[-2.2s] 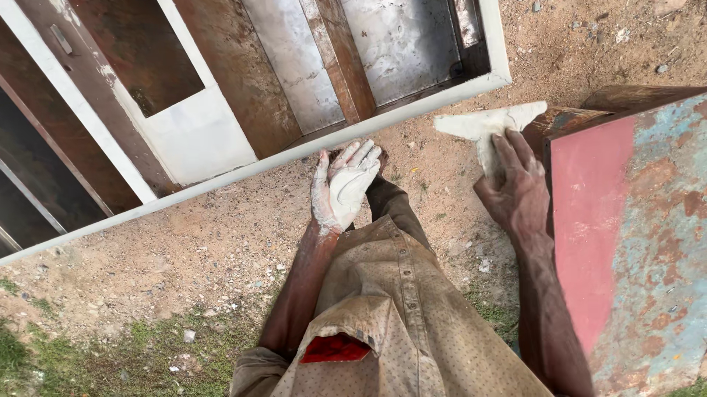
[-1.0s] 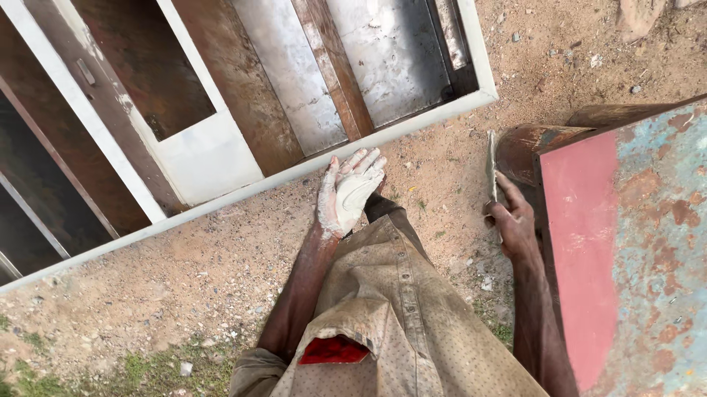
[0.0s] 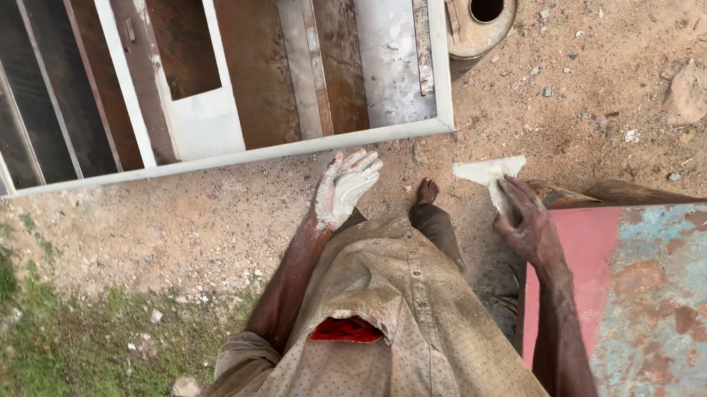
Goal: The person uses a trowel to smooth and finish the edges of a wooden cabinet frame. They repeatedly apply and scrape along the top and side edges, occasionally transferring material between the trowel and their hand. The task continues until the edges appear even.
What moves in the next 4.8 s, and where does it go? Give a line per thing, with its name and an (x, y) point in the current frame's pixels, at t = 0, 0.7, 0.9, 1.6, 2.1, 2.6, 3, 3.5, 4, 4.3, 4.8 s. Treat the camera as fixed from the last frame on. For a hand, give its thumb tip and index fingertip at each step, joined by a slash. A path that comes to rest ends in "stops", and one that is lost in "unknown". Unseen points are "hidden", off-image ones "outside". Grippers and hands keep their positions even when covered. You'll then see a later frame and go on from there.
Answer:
T-shaped putty trowel: (493, 176) (484, 154) (439, 180) (487, 107) (468, 104) (469, 88) (459, 95) (468, 87) (462, 84) (462, 87) (511, 60)
left hand: (337, 158)/(365, 154) (367, 179)/(387, 156) (387, 126)/(416, 118) (401, 252)/(406, 227) (413, 254)/(416, 231) (415, 237)/(417, 213) (413, 247)/(415, 223) (414, 249)/(417, 223) (407, 240)/(410, 213) (406, 247)/(409, 220) (413, 216)/(418, 190)
right hand: (498, 222)/(501, 181) (510, 185)/(490, 158) (481, 214)/(458, 179) (535, 119)/(496, 104) (517, 111)/(482, 106) (534, 98)/(487, 86) (523, 101)/(472, 92) (543, 99)/(490, 83) (528, 92)/(475, 83) (525, 92)/(471, 83) (566, 70)/(518, 51)

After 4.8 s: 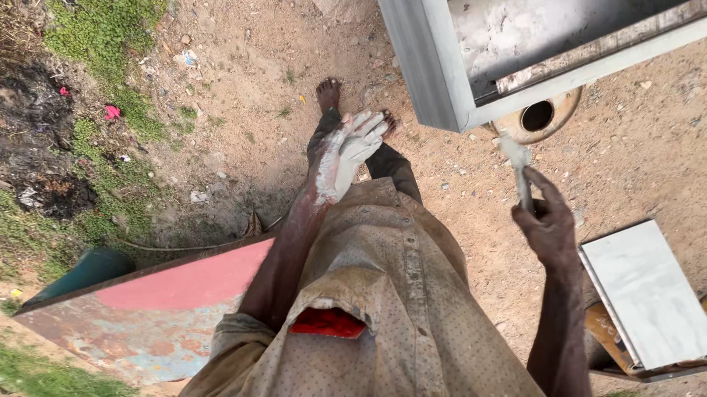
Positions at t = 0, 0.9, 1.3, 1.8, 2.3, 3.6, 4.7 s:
T-shaped putty trowel: (518, 165) (491, 171) (492, 122) (487, 128) (592, 161) (530, 176) outside
left hand: (345, 121)/(369, 116) (373, 107)/(430, 89) (303, 124)/(344, 102) (300, 127)/(340, 105) (332, 110)/(370, 93) (491, 88)/(556, 103) (656, 89)/(652, 102)
right hand: (512, 210)/(525, 169) (484, 217)/(496, 174) (488, 181)/(498, 132) (483, 191)/(493, 145) (575, 206)/(581, 165) (494, 236)/(521, 199) outside

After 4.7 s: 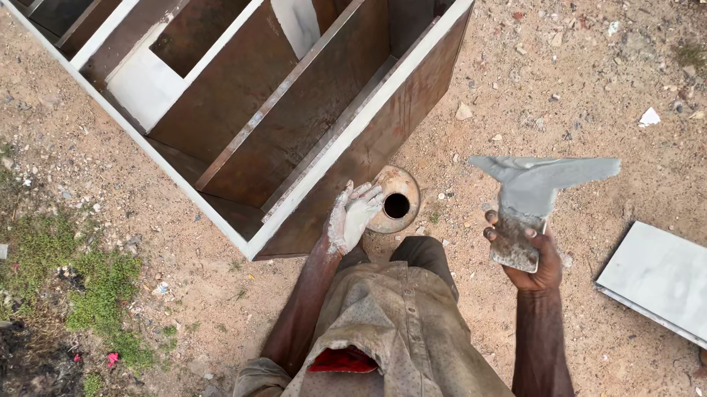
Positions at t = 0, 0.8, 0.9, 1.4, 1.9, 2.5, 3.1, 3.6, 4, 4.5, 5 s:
T-shaped putty trowel: (530, 193) (461, 62) (457, 64) (471, 63) (466, 85) (472, 93) (463, 35) (479, 83) (467, 37) (461, 38) (511, 42)
left hand: (346, 183)/(373, 184) (381, 165)/(397, 160) (383, 167)/(398, 162) (382, 167)/(398, 162) (384, 160)/(403, 155) (386, 153)/(406, 148) (383, 146)/(401, 138) (379, 147)/(396, 139) (381, 138)/(400, 131) (376, 145)/(394, 140) (405, 106)/(428, 98)
right hand: (524, 235)/(517, 196) (475, 96)/(469, 62) (470, 99)/(465, 65) (482, 99)/(479, 65) (487, 107)/(476, 78) (495, 108)/(477, 82) (498, 63)/(474, 34) (513, 105)/(490, 81) (502, 66)/(482, 36) (492, 69)/(470, 37) (534, 65)/(509, 54)

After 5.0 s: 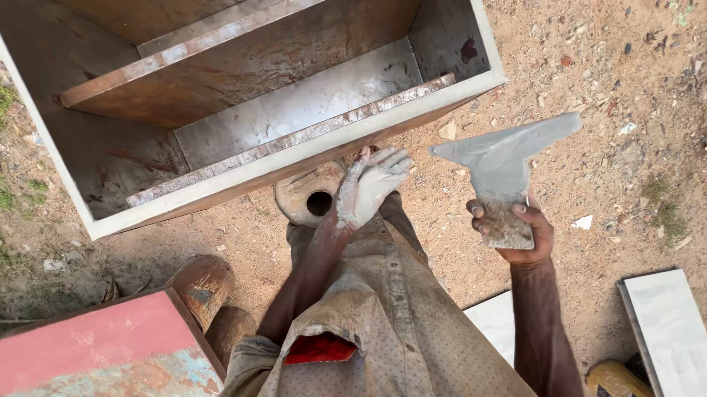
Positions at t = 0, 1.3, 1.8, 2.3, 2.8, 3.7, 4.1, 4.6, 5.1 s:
T-shaped putty trowel: (500, 165) (480, 105) (518, 188) (524, 150) (494, 60) (484, 203) (503, 214) (455, 132) (386, 169)
left hand: (363, 152)/(396, 150) (309, 185)/(339, 157) (375, 168)/(429, 146) (324, 209)/(360, 185) (367, 215)/(388, 185) (413, 189)/(424, 151) (398, 231)/(445, 183) (361, 256)/(377, 214) (332, 318)/(332, 284)
right hand: (500, 208)/(491, 172) (513, 150)/(492, 108) (529, 225)/(506, 194) (525, 190)/(534, 153) (519, 95)/(505, 58) (513, 241)/(494, 209) (546, 223)/(497, 203) (477, 146)/(450, 128) (402, 181)/(381, 162)

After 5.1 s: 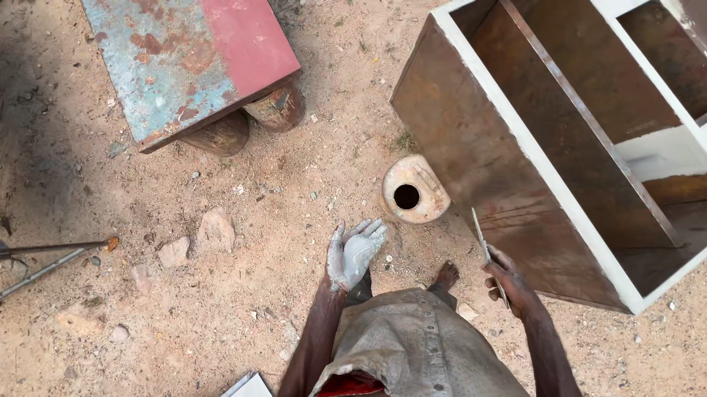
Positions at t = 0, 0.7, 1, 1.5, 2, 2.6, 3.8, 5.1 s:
T-shaped putty trowel: (486, 251) (438, 155) (452, 91) (474, 69) (389, 54) outside (333, 48) (348, 172)
left hand: (340, 223)/(371, 219) (284, 116)/(314, 121) (291, 71)/(319, 81) (312, 26)/(335, 49) (360, 13)/(380, 46) outside outside/(367, 42) (392, 134)/(374, 181)
right hand: (484, 266)/(485, 247) (427, 172)/(443, 167) (435, 109)/(458, 104) (450, 75)/(479, 80) (380, 52)/(392, 65) (358, 2)/outside (462, 48)/(430, 77) (341, 183)/(351, 201)

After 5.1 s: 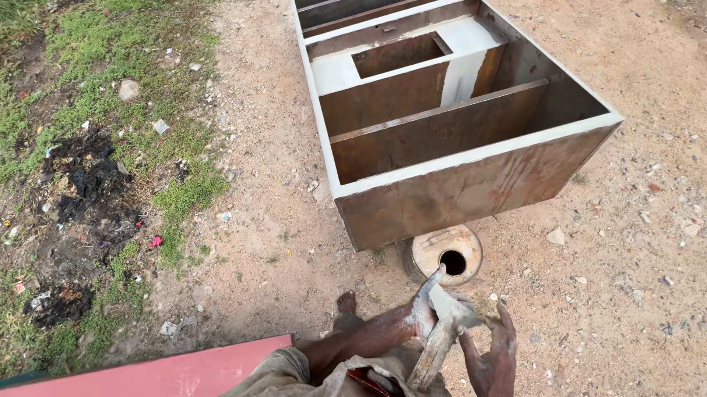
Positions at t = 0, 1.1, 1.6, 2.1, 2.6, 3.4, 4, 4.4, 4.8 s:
T-shaped putty trowel: (447, 320) outside outside outside outside outside outside outside outside
left hand: (418, 262)/(457, 294) outside outside outside outside outside outside outside outside
right hand: (459, 332)/(478, 325) outside outside outside outside outside outside outside outside

